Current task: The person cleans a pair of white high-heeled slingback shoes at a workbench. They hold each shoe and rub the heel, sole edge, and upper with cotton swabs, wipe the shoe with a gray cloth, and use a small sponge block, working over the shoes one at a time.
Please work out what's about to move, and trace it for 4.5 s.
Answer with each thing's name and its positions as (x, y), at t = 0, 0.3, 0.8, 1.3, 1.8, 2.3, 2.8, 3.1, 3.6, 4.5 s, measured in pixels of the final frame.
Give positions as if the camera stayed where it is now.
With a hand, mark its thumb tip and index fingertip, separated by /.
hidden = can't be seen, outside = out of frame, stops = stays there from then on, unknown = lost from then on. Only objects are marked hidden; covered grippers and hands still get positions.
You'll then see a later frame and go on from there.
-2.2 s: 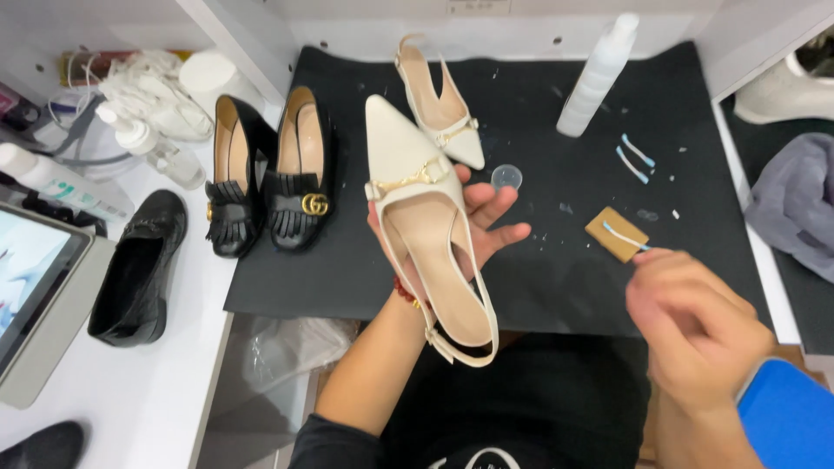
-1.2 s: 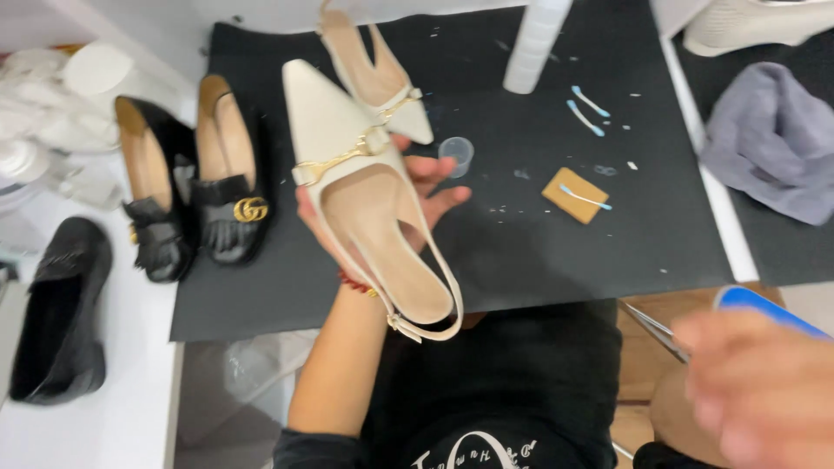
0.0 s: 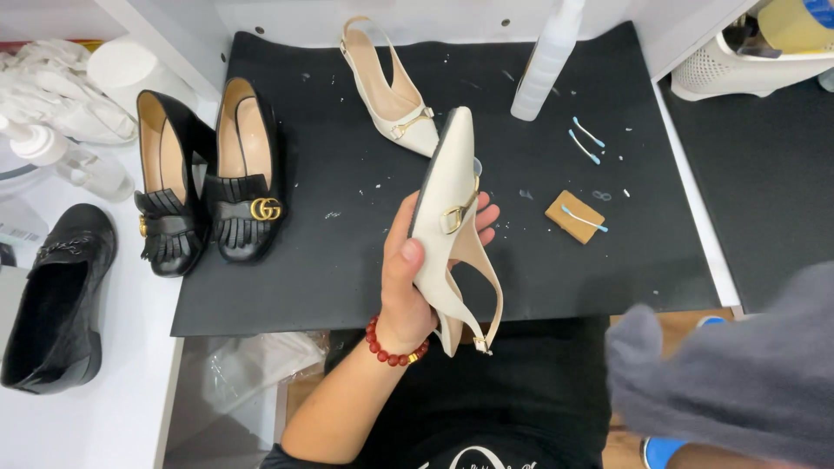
white slingback high-heeled shoe: (452, 231) (470, 250) (457, 249) (442, 253) (440, 252) (428, 255) (414, 260) (430, 260) (382, 244) (423, 265)
gray cloth: (730, 371) (519, 332) (509, 334) (504, 290) (516, 305) (497, 289) (482, 290) (506, 294) (490, 306) (503, 276)
left hand: (409, 238)/(451, 184) (438, 263)/(465, 204) (434, 261)/(455, 210) (415, 266)/(450, 215) (420, 262)/(433, 209) (410, 276)/(429, 216) (376, 271)/(425, 209) (405, 286)/(434, 236) (341, 261)/(390, 197) (384, 293)/(419, 218)
right hand: (795, 309)/(779, 304) (541, 276)/(550, 271) (463, 286)/(457, 259) (477, 300)/(458, 279) (494, 296)/(493, 275) (457, 296)/(440, 254) (472, 319)/(445, 293) (455, 294)/(445, 255) (490, 319)/(471, 295) (510, 299)/(494, 271)

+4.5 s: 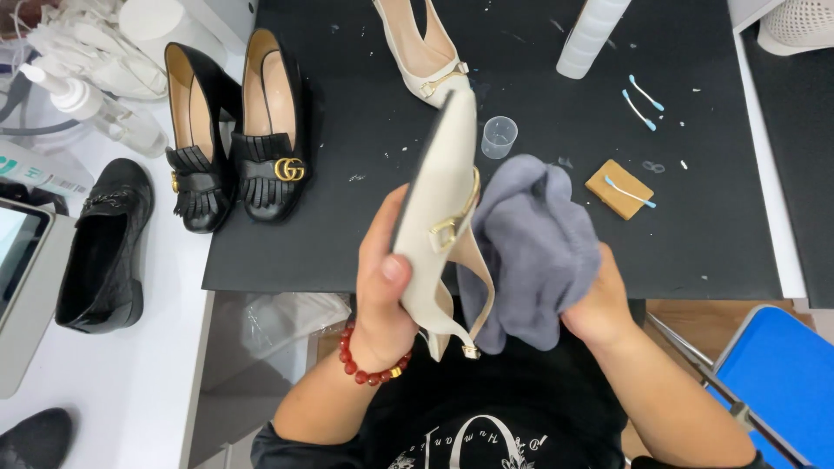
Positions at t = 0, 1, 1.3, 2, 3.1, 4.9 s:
white slingback high-heeled shoe: (443, 232) (474, 257) (441, 265) (500, 270) (435, 288) (440, 257)
gray cloth: (532, 248) (520, 261) (508, 296) (543, 228) (628, 264) (807, 161)
left hand: (398, 259)/(442, 181) (432, 272)/(484, 202) (386, 279)/(442, 193) (476, 304)/(488, 232) (360, 188)/(429, 179) (357, 234)/(404, 194)
right hand: (537, 273)/(523, 242) (485, 270)/(482, 264) (496, 314)/(484, 310) (507, 264)/(502, 252) (717, 240)/(659, 206) (831, 209)/(819, 219)

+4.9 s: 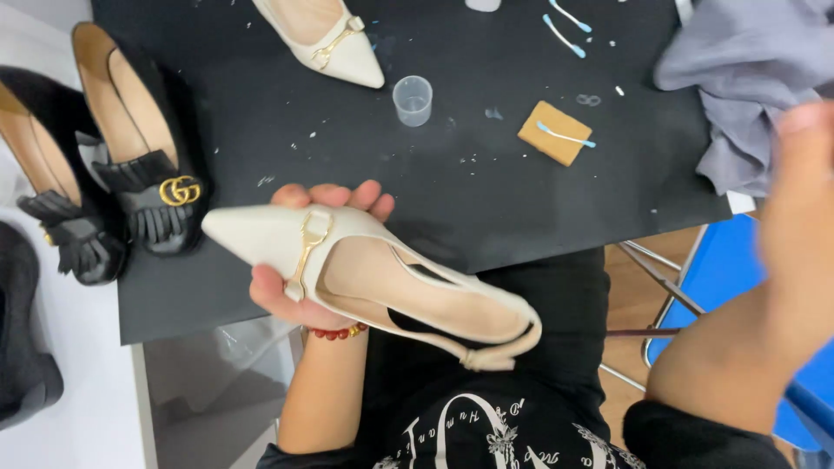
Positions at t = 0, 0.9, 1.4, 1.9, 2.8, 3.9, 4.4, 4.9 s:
white slingback high-heeled shoe: (365, 271) (414, 195) (383, 199) (386, 229) (447, 243) (457, 229) (449, 204) (441, 195)
blue-tipped cotton swab: (566, 137) (566, 137) (572, 144) (467, 292) hidden hidden hidden (434, 228)
left hand: (254, 269)/(304, 204) (419, 270)/(401, 190) (395, 269)/(391, 200) (347, 303)/(373, 217) (374, 294)/(388, 229) (384, 267)/(398, 217) (402, 212)/(403, 186) (391, 203)/(402, 187)
right hand: (802, 128)/(787, 138) (617, 93)/(620, 56) (585, 153)/(589, 147) (492, 290)/(489, 278) (459, 309)/(427, 272) (464, 286)/(434, 257) (439, 236)/(421, 219) (458, 235)/(448, 223)

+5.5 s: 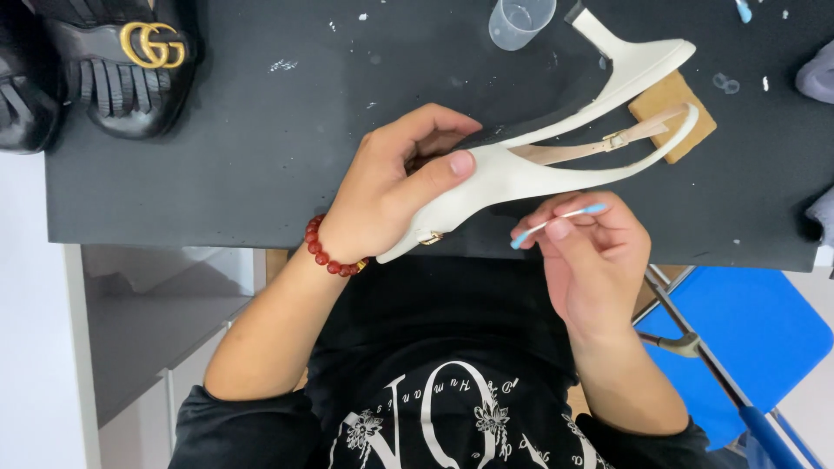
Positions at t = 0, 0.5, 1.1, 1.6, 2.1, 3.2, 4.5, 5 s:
white slingback high-heeled shoe: (534, 159) (547, 170) (547, 170) (547, 172) (543, 173) stops
left hand: (467, 159)/(474, 129) (479, 173)/(483, 132) stops
right hand: (560, 220)/(561, 215) (507, 200)/(506, 176) (498, 204)/(495, 174) (501, 206)/(497, 181) (496, 202)/(496, 181) (505, 201)/(496, 176) (497, 203)/(496, 180) (496, 215)/(496, 185)

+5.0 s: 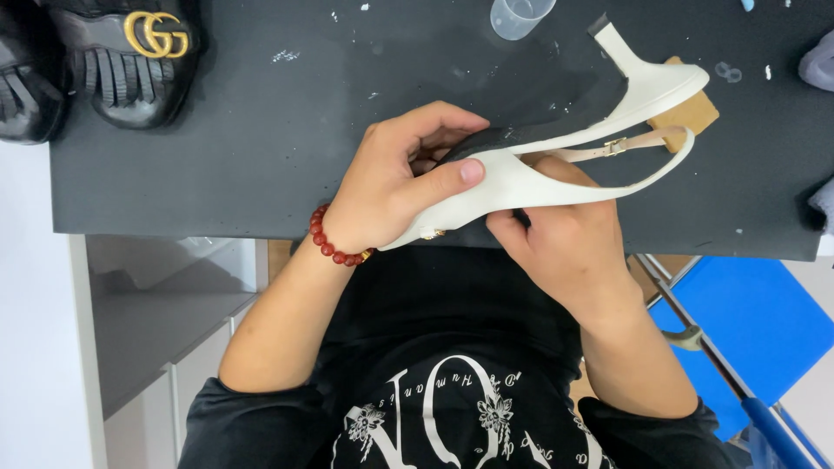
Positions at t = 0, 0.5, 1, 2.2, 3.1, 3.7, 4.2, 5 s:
white slingback high-heeled shoe: (537, 165) (540, 164) (536, 163) (537, 170) (533, 170) (526, 132) (547, 148) (547, 148)
blue-tipped cotton swab: hidden hidden hidden hidden hidden (557, 245) (568, 266) (573, 281)
left hand: (478, 169)/(483, 128) (477, 170)/(484, 128) (475, 167)/(482, 129) (477, 172)/(486, 131) (477, 170)/(485, 132) (491, 155)/(466, 108) (532, 271)/(539, 261) (537, 285)/(535, 278)
right hand: (494, 208)/(494, 178) (489, 205)/(486, 181) (495, 198)/(483, 175) (501, 196)/(491, 165) (519, 200)/(506, 182) (561, 253)/(567, 234) (571, 267)/(574, 250) (585, 286)/(576, 275)

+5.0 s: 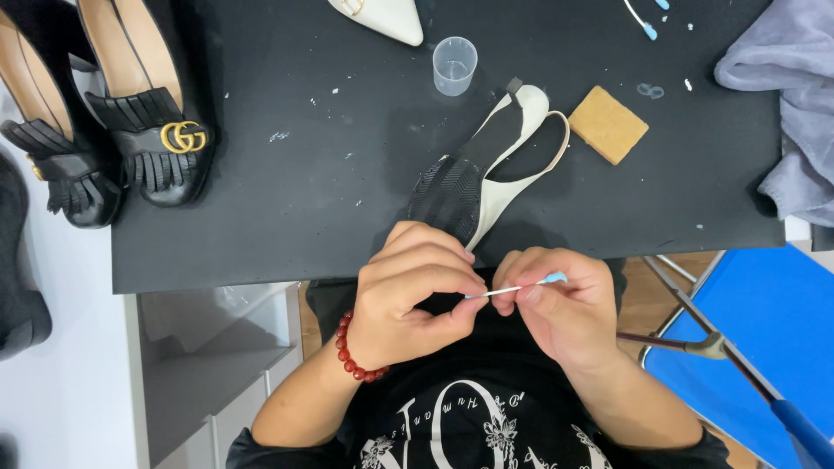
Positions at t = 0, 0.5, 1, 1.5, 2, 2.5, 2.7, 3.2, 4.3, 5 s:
white slingback high-heeled shoe: (485, 176) (485, 176) (485, 176) (485, 176) (485, 176) (510, 175) (480, 173) (488, 194) (495, 194) (496, 205)
blue-tipped cotton swab: (515, 288) (530, 293) (535, 294) (528, 299) (573, 254) (564, 260) (558, 258) (503, 238) hidden hidden
left hand: (483, 295)/(473, 288) (491, 294)/(480, 291) (491, 303)/(482, 296) (504, 310)/(487, 299) (402, 271)/(400, 282) (493, 244)/(455, 144) (446, 216)/(419, 133) (403, 249)/(440, 177) (402, 257)/(414, 155) (402, 263)/(418, 162)
right hand: (532, 292)/(523, 284) (536, 299)/(532, 288) (544, 300)/(542, 291) (523, 307)/(528, 294) (569, 265)/(570, 253) (564, 263)/(559, 249) (557, 267)/(554, 256) (486, 235)/(483, 217) (470, 237)/(456, 219) (466, 253)/(450, 218)

